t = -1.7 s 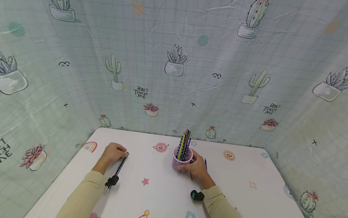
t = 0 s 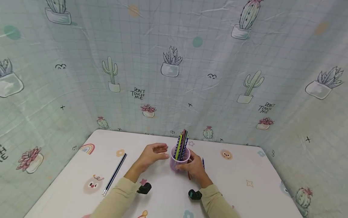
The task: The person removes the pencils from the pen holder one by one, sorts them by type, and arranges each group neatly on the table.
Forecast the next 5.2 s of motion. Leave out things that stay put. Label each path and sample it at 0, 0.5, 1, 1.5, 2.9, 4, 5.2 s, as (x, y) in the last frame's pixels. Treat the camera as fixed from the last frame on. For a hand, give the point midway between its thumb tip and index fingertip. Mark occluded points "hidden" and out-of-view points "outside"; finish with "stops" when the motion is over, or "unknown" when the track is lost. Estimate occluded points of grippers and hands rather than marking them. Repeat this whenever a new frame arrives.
blue pencil with white spots: hidden hidden hidden (184, 150) (184, 149) (209, 146) (207, 174)
left hand: (167, 151) (175, 153) (179, 153) stops
right hand: (179, 157) (178, 157) (179, 157) (184, 158) (185, 139) (210, 132) (206, 160)

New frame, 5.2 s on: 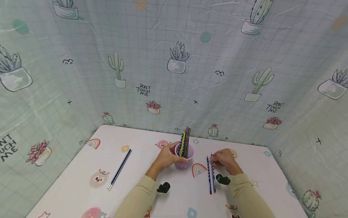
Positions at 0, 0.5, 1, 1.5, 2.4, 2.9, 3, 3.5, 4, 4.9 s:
left hand: (184, 151) (184, 151) (184, 150) (184, 151) (184, 151) (184, 150) (184, 150) (181, 145) (186, 140) (187, 135)
right hand: (210, 159) (209, 160) (209, 162) (210, 159) (192, 155) (183, 154) stops

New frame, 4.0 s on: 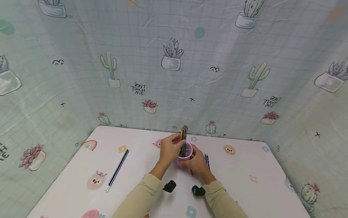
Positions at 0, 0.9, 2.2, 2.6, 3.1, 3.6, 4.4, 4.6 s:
dark striped pencil with white end: (184, 141) (184, 138) (139, 142) (131, 152) (124, 160) (119, 166) (118, 169) (119, 170)
left hand: (183, 138) (184, 133) (139, 133) (132, 145) (125, 153) (123, 159) stops

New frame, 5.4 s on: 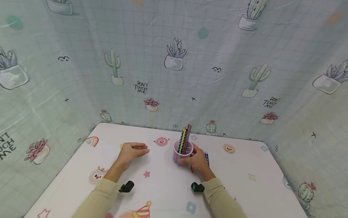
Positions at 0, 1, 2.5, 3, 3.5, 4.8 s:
blue pencil with white spots: (181, 143) (181, 143) (181, 143) (181, 142) (182, 140) (197, 127)
left hand: (146, 148) (176, 147) (180, 147) stops
right hand: (181, 151) (181, 151) (192, 138) (179, 137) (181, 138) (199, 119)

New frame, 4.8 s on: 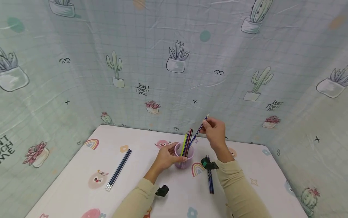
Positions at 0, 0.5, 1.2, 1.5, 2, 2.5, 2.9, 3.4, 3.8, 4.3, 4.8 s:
blue pencil with white spots: (199, 130) (213, 134) (218, 150) (218, 155) (219, 160) (219, 164) (219, 167) (221, 169) (223, 169) (222, 171) (227, 171)
right hand: (201, 122) (214, 123) (215, 138) (215, 144) (215, 151) (214, 155) (212, 157) (212, 160) (211, 162) (211, 164) (209, 159)

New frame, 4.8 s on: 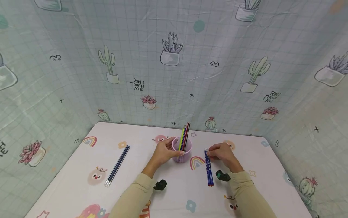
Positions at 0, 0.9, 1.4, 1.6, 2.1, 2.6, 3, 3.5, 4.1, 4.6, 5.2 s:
black pencil: hidden (187, 137) (187, 137) (187, 137) (187, 137) (187, 137) (187, 137) (188, 136) (190, 138) (187, 135) (184, 130)
left hand: (179, 145) (179, 145) (179, 145) (179, 145) (179, 145) (179, 142) (182, 135) (187, 135) (190, 134) (188, 129) (185, 122)
right hand: (207, 153) (195, 148) (188, 150) (186, 150) (182, 149) stops

